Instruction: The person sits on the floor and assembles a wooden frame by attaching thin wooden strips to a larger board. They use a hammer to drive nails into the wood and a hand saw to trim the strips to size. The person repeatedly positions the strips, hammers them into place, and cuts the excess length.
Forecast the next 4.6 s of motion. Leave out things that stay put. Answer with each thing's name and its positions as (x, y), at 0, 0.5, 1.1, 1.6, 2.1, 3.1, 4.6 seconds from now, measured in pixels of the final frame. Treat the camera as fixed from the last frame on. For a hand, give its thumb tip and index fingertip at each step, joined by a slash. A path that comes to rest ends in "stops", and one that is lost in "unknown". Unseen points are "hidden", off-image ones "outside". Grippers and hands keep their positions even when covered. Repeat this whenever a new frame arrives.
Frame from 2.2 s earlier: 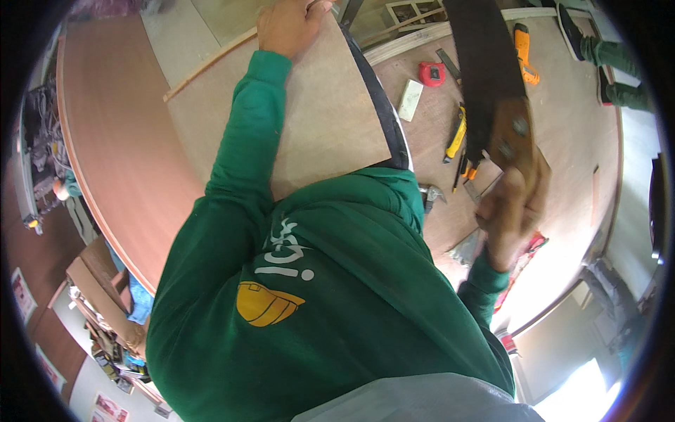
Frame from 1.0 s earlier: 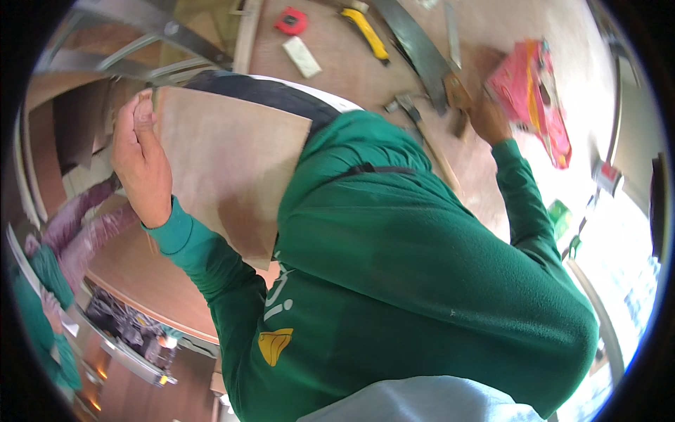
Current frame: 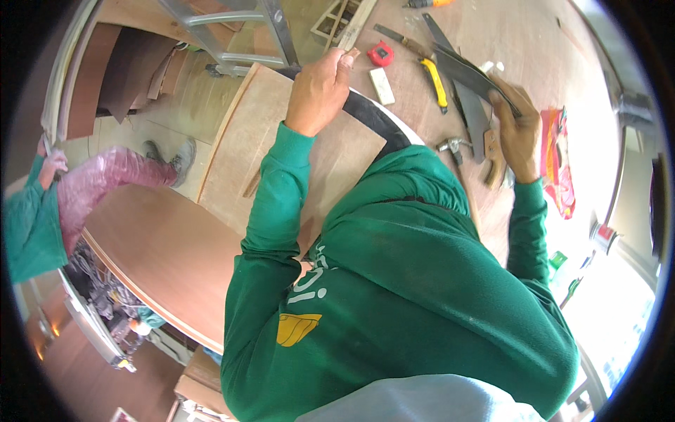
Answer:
dark gray sanding block: (475, 79) (355, 36) (325, 19) outside outside (354, 67) (349, 34)
thin wooden strip: (256, 177) (284, 143) (255, 163) (298, 156) (281, 84) (265, 151) (266, 146)
left hand: (349, 58)/(347, 57) (359, 50)/(357, 57) (332, 35)/(336, 43) (304, 25)/(327, 33) (175, 60)/(191, 53) (319, 59)/(305, 53) (326, 60)/(314, 60)
right hand: (491, 104)/(489, 86) (398, 57)/(373, 25) (380, 49)/(350, 15) (354, 33)/(320, 2) (351, 2)/outside (367, 70)/(372, 66) (362, 45)/(349, 25)

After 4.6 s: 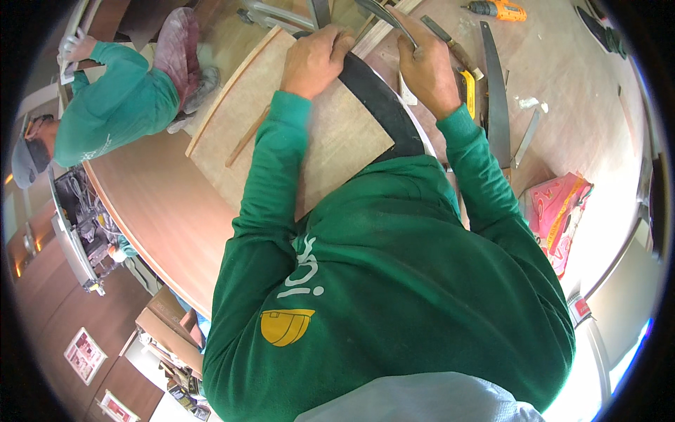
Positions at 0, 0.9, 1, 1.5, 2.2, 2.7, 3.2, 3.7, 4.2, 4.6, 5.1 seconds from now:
dark gray sanding block: (388, 19) (484, 65) (483, 76) stops
plywood board with edge strip: (306, 132) (306, 132) (306, 132) (282, 137) (234, 80) (271, 112) (288, 115) (305, 107) (302, 107) (309, 110) (310, 112)
thin wooden strip: (264, 116) (218, 203) (216, 209) (205, 236) (221, 267) (186, 243) (146, 212) (193, 78) (182, 97) (193, 101) (198, 107)
left hand: (354, 40)/(343, 35) outside (228, 9)/(221, 7) (176, 179)/(192, 177) (195, 209)/(209, 195) (163, 128)/(170, 117) (211, 93)/(190, 77) (265, 47)/(252, 28) (229, 72)/(226, 71) (235, 66)/(232, 65) (240, 65)/(239, 63)
right hand: (398, 36)/(390, 9) (502, 71)/(518, 64) (509, 81)/(530, 73) (278, 76)/(267, 45) outside (323, 156)/(317, 160) (312, 123)/(312, 99) outside outside outside outside

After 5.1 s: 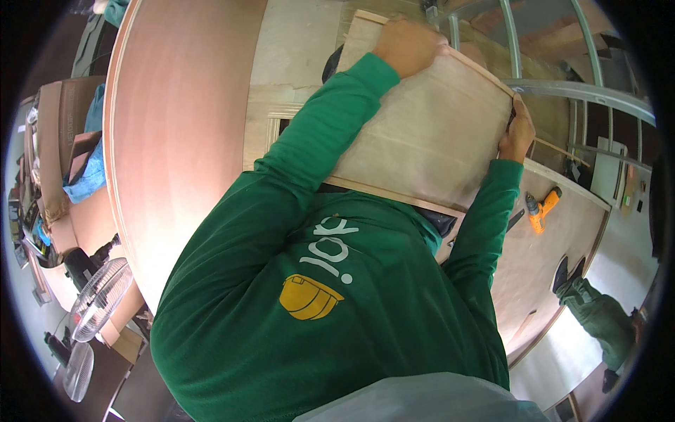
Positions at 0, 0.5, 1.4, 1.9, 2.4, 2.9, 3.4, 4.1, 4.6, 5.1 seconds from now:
plywood board with edge strip: (417, 129) (397, 111) (396, 103) stops
thin wooden strip: (448, 51) (432, 38) (470, 64) (451, 57) stops
pink plastic tool bag: (485, 337) (485, 337) (447, 340) (435, 350) (430, 339) (426, 334) (418, 326) (424, 326) (448, 340) (448, 340)
small clear nail packet: hidden hidden hidden hidden hidden hidden hidden hidden (504, 269) (495, 253)
left hand: (445, 53)/(441, 47) (407, 32)/(402, 23) (476, 51)/(479, 28) (509, 176)/(530, 165) (501, 146)/(518, 131) (502, 152)/(519, 137) (490, 165)/(506, 155) (499, 233)/(517, 232) (502, 270)/(510, 270) (493, 251)/(497, 252)
right hand: (517, 97)/(513, 92) (483, 69)/(477, 74) (447, 352)/(443, 348) (422, 313)/(425, 313) (427, 331)/(426, 329) (427, 318)/(426, 318) (429, 315)/(426, 317) (420, 344)/(420, 346) (506, 282)/(513, 276) (499, 265)/(507, 260)

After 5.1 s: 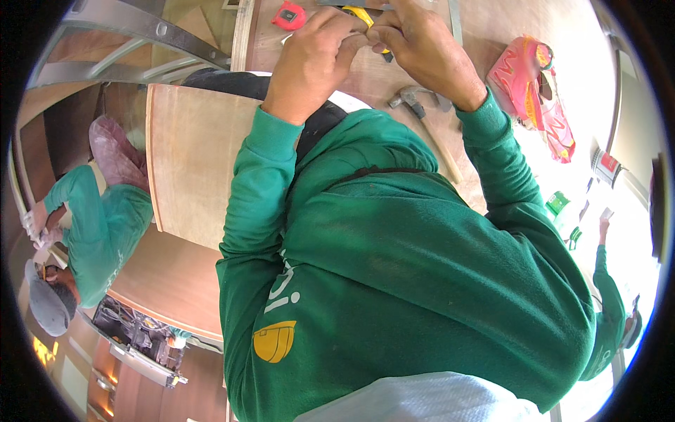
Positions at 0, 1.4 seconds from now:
small clear nail packet: (365, 32) outside
left hand: (362, 35)/(366, 26) (236, 28)/(237, 22)
right hand: (387, 23)/(381, 4) outside

